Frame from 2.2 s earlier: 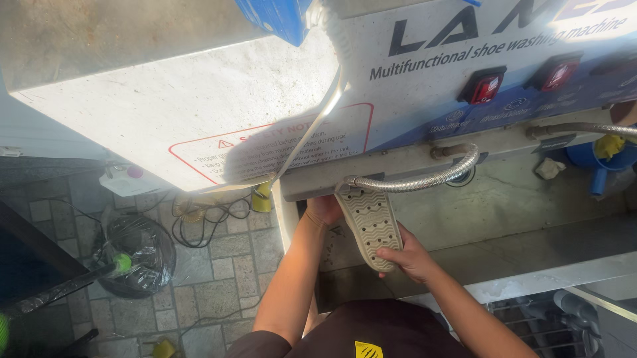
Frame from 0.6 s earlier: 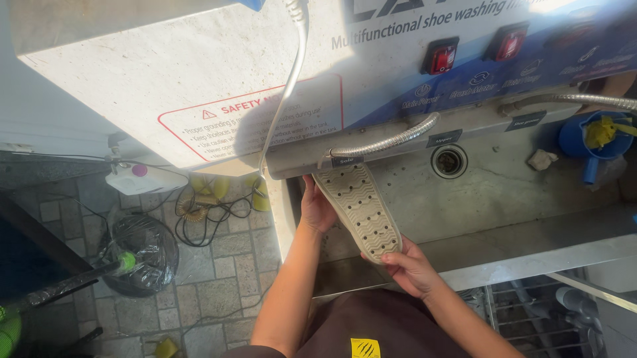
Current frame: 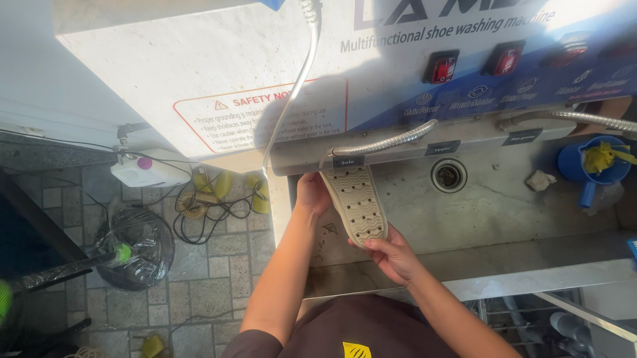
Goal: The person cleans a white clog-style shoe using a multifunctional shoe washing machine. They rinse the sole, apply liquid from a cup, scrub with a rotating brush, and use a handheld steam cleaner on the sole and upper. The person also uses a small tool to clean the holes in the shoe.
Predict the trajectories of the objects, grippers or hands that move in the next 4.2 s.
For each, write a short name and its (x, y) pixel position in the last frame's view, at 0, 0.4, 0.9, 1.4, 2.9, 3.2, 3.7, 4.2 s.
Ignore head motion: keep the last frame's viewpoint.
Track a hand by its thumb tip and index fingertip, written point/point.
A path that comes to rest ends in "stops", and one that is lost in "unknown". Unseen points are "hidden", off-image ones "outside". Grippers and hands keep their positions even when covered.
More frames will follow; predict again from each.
white perforated slide shoe: (356, 204) (348, 187) (331, 170) (342, 176) (361, 190) (361, 183) (342, 179) (329, 213)
left hand: (316, 162)/(332, 154) (305, 142)/(322, 136) (296, 125)/(313, 118) (295, 130)/(314, 123) (301, 165)/(309, 159) (291, 160)/(298, 151) (305, 179)/(303, 171) (329, 232)/(335, 227)
right hand: (368, 242)/(362, 219) (354, 208)/(349, 192) (336, 176)/(326, 162) (346, 176)/(338, 170) (397, 207)/(391, 192) (389, 191)/(379, 182) (359, 183)/(364, 162) (341, 177)/(336, 167)

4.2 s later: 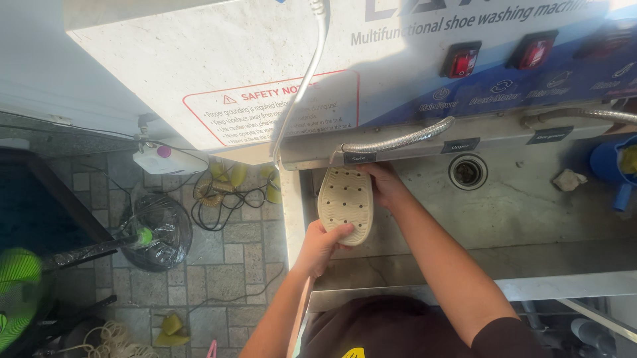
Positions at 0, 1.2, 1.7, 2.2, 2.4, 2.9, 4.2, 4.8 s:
white perforated slide shoe: (345, 202) (357, 205) (378, 222) (479, 206) (536, 191) (561, 124) (541, 182) (439, 187)
left hand: (345, 221)/(351, 217) (362, 241)/(368, 232) (338, 268)/(342, 256) (424, 147)/(448, 143) (487, 126)/(518, 121) (497, 80)/(527, 77) (521, 146)/(515, 138) (408, 186)/(405, 184)
right hand: (359, 167)/(355, 156) (369, 176)/(361, 160) (427, 182)/(413, 165) (516, 231)/(494, 215) (578, 222)/(565, 190) (634, 138)/(625, 109) outside/(625, 180) outside

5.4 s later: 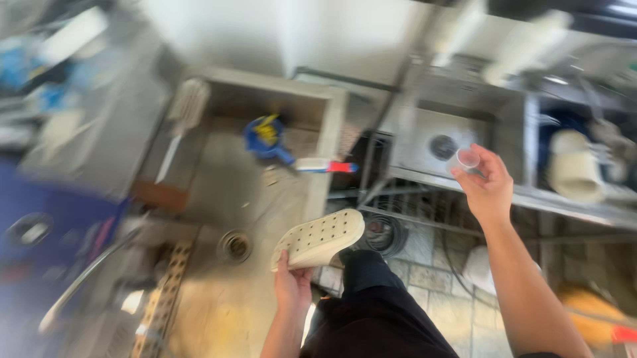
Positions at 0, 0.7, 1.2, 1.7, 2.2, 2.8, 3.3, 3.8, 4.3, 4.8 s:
white perforated slide shoe: (318, 239) (427, 199) (424, 186) (417, 192) (387, 194) (277, 256) (244, 274) (239, 256) (243, 254) (246, 255)
small clear plastic cup: (465, 161) (537, 176) (537, 181) (538, 185) (538, 190) (394, 191) (212, 222) (199, 214) (204, 220) (208, 211)
left hand: (282, 252)/(289, 244) (398, 199)/(399, 200) (398, 184)/(400, 184) (392, 191)/(392, 193) (360, 198)/(359, 197) (240, 282)/(230, 272) (202, 297)/(202, 287) (196, 285)/(202, 274) (197, 280)/(205, 268) (200, 280)/(209, 269)
right hand: (455, 170)/(472, 148) (552, 174)/(566, 158) (551, 192)/(541, 180) (552, 188)/(542, 182) (551, 191)/(559, 174) (397, 213)/(394, 188) (187, 270)/(164, 248) (166, 255)/(144, 237) (162, 259)/(133, 243) (164, 249)/(138, 231)

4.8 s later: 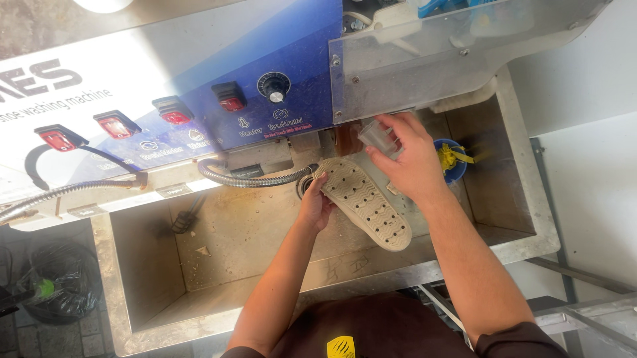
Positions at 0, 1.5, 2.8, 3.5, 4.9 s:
white perforated slide shoe: (363, 203) (362, 177) (375, 154) (377, 152) (389, 156)
left hand: (324, 174)/(334, 174) (321, 138)/(340, 131) (322, 163)/(330, 162) (325, 157)/(331, 155) (333, 172)/(338, 166)
right hand: (369, 150)/(377, 117) (378, 202)/(380, 166) (384, 151)/(379, 150) (386, 148)/(382, 147) (398, 164)/(394, 152)

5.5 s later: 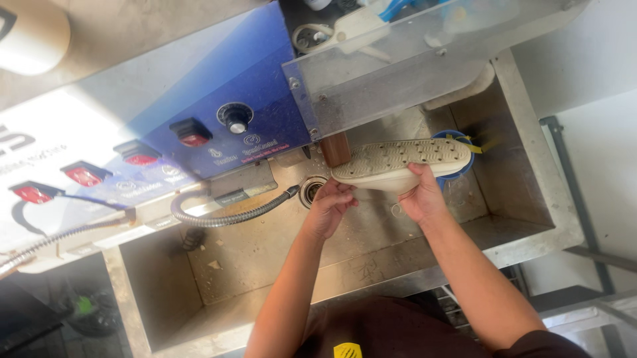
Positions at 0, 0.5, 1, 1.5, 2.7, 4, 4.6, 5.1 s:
white perforated slide shoe: (400, 164) (348, 163) (365, 164) (317, 182) (348, 173) (281, 271) (207, 289) (160, 309)
left hand: (347, 197)/(352, 174) (291, 171)/(296, 180) (308, 179)/(314, 181) (259, 195)/(267, 194) (295, 192)/(302, 189) (244, 295)/(243, 283) (187, 317)/(187, 305) (144, 354)/(135, 328)
right hand: (412, 163)/(403, 153) (354, 172)/(350, 162) (424, 126)/(394, 128) (376, 147)/(345, 147) (409, 138)/(379, 138) (333, 251)/(322, 229) (97, 184)/(91, 174) outside

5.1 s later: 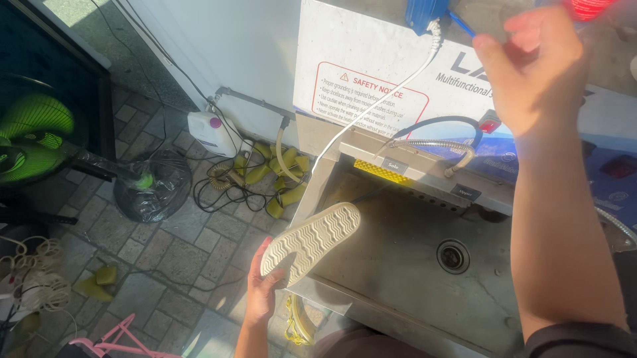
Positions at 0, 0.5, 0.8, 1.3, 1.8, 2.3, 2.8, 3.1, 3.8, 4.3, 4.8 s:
white perforated slide shoe: (310, 243) (230, 276) (160, 325) (321, 321) (367, 310) (369, 314) (359, 294) (356, 290) (356, 287) stops
blue spray gun with white tank: (426, 14) (299, 136) (202, 229) outside outside outside outside outside outside outside (466, 352)
left hand: (278, 270)/(269, 241) (223, 332)/(215, 295) outside/(163, 351) outside/(294, 343) (337, 357)/(331, 312) (340, 356)/(335, 317) (353, 313)/(343, 295) (336, 312)/(332, 279) (351, 314)/(339, 280) stops

